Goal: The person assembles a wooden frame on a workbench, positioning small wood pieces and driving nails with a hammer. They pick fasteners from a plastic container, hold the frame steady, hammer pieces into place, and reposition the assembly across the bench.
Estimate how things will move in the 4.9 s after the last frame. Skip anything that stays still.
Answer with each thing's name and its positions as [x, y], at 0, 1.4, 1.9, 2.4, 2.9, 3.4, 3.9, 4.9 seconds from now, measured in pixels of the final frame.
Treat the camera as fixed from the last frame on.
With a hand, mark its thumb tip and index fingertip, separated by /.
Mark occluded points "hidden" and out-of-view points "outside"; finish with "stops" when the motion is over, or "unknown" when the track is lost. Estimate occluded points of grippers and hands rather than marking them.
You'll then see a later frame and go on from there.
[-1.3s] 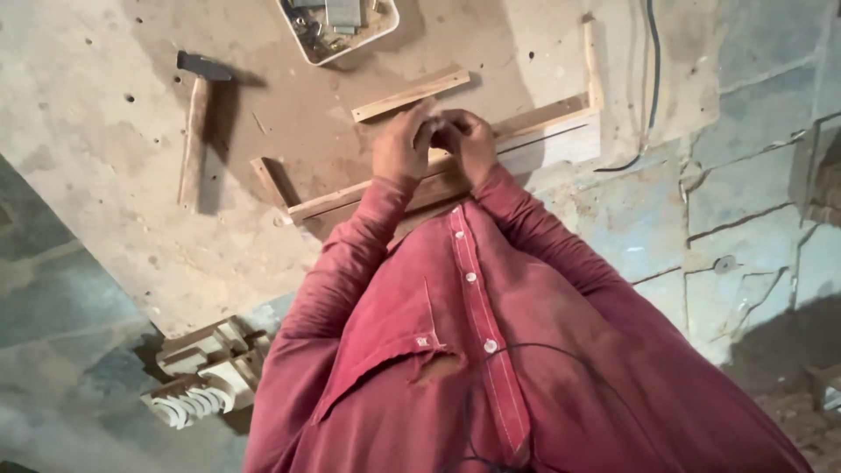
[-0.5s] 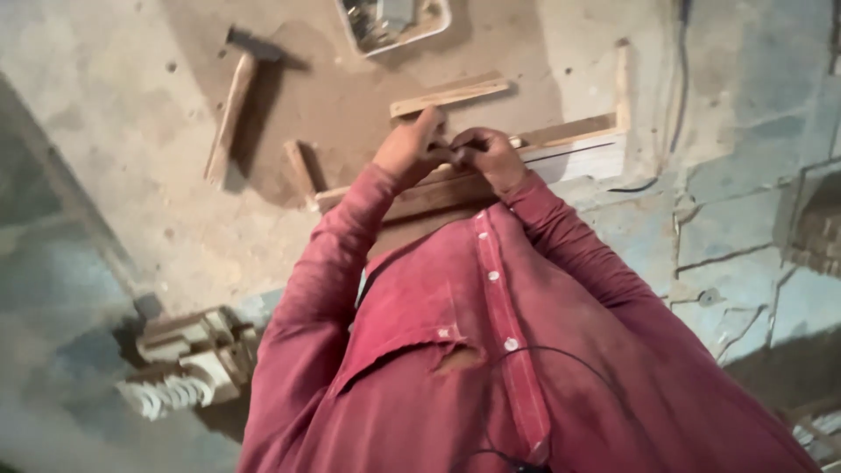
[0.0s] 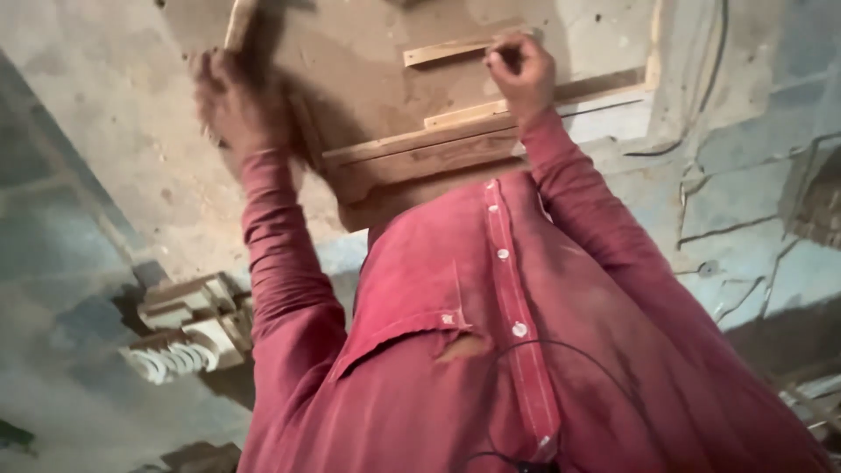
hammer with wooden handle: [236, 33] [343, 35] [392, 66] [490, 78] [490, 77] [531, 50] [511, 58] [408, 191]
small metal nail: [489, 56] [465, 53] [468, 55] [471, 57] [468, 55] hidden hidden hidden
left hand: [280, 73]/[233, 48] [365, 47]/[322, 58] [363, 101]/[370, 99] [445, 112]/[437, 98] [441, 114]/[432, 95] [454, 110]/[450, 76] [442, 123]/[438, 100] [435, 134]/[425, 111]
right hand: [495, 52]/[497, 48] [464, 51]/[468, 51] [465, 56]/[470, 53] [470, 58]/[478, 54] [467, 59]/[476, 55] [489, 40]/[520, 1] [504, 39]/[519, 1] [503, 42]/[518, 5]

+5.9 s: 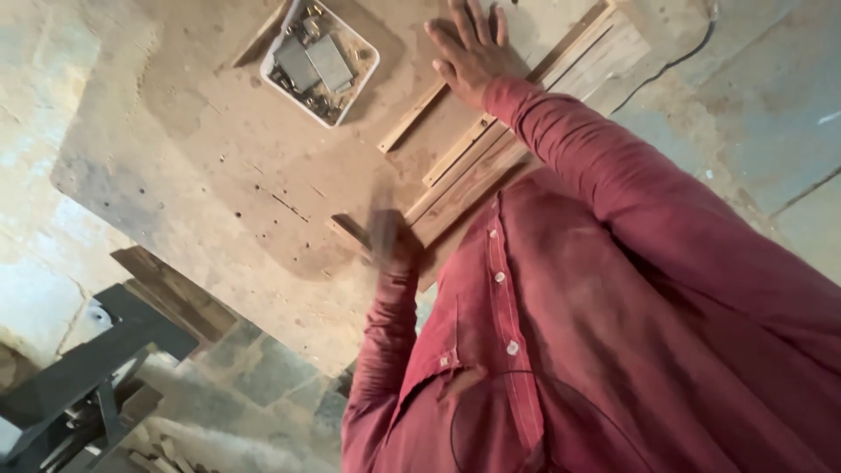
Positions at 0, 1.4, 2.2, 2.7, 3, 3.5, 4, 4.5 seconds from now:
hammer with wooden handle: [382, 226] [400, 157] [374, 189] [369, 174] [372, 168] [265, 210] [264, 260] [264, 260]
long wooden frame assembly: [494, 147] [494, 147] [494, 147] [494, 147] [494, 147] [494, 147] [471, 155] [432, 116]
small metal nail: hidden hidden hidden hidden hidden [551, 56] [555, 183] hidden
left hand: [418, 212]/[398, 200] [415, 207]/[400, 199] [395, 227]/[384, 221] [395, 216]/[387, 213] [396, 210]/[387, 208] [315, 240]/[282, 229] [435, 228]/[404, 193] [402, 203]/[368, 166]
right hand: [437, 64]/[428, 22] [437, 61]/[426, 20] outside outside outside [548, 64]/[554, 40] [562, 181]/[567, 174] [595, 175]/[593, 168]

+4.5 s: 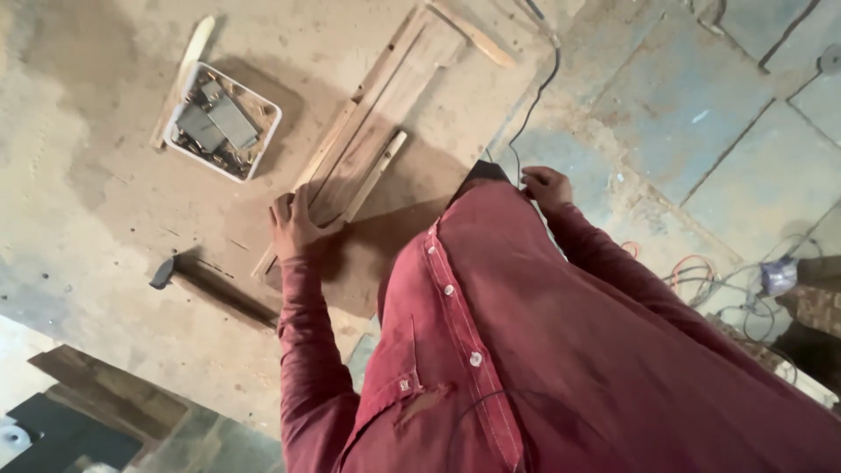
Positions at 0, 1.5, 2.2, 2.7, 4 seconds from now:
hammer with wooden handle: [210, 297] [233, 264] [354, 264] [382, 253] [386, 180]
long wooden frame assembly: [364, 134] [400, 95] stops
small metal nail: hidden [440, 134] [408, 131] [405, 122] [401, 136]
left hand: [344, 218]/[305, 185] [252, 259]/[250, 262] [391, 269]/[389, 269] [414, 268]/[410, 268] [409, 211]/[394, 201]
right hand: [527, 178]/[525, 172] [438, 125]/[436, 122] [409, 132]/[407, 120] [408, 126]/[408, 120] [402, 137]/[405, 132]

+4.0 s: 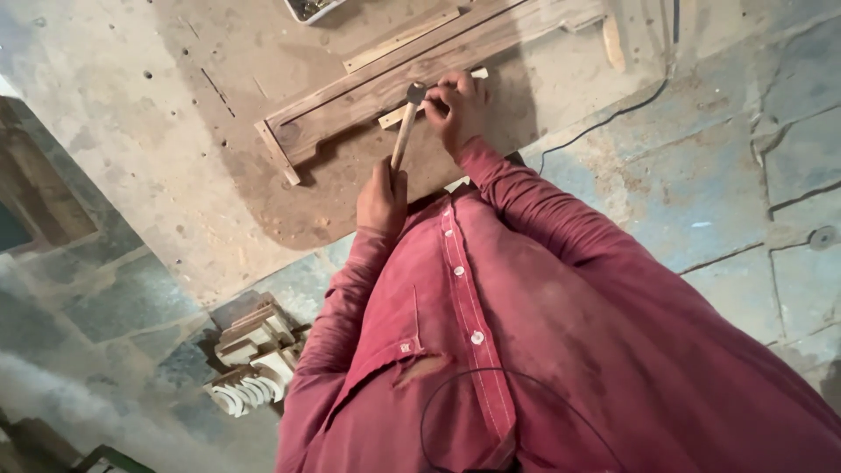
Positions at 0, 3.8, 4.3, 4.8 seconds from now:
hammer with wooden handle: [403, 131] [389, 298] [384, 291] [422, 191]
long wooden frame assembly: [434, 72] [427, 99] [431, 100] [437, 91]
left hand: [404, 173]/[393, 158] [410, 228]/[408, 222] [400, 237]/[399, 229] [399, 230]/[392, 218]
right hand: [425, 104]/[430, 100] [451, 72]/[453, 42] [454, 73]/[456, 38] [450, 81]/[457, 41]

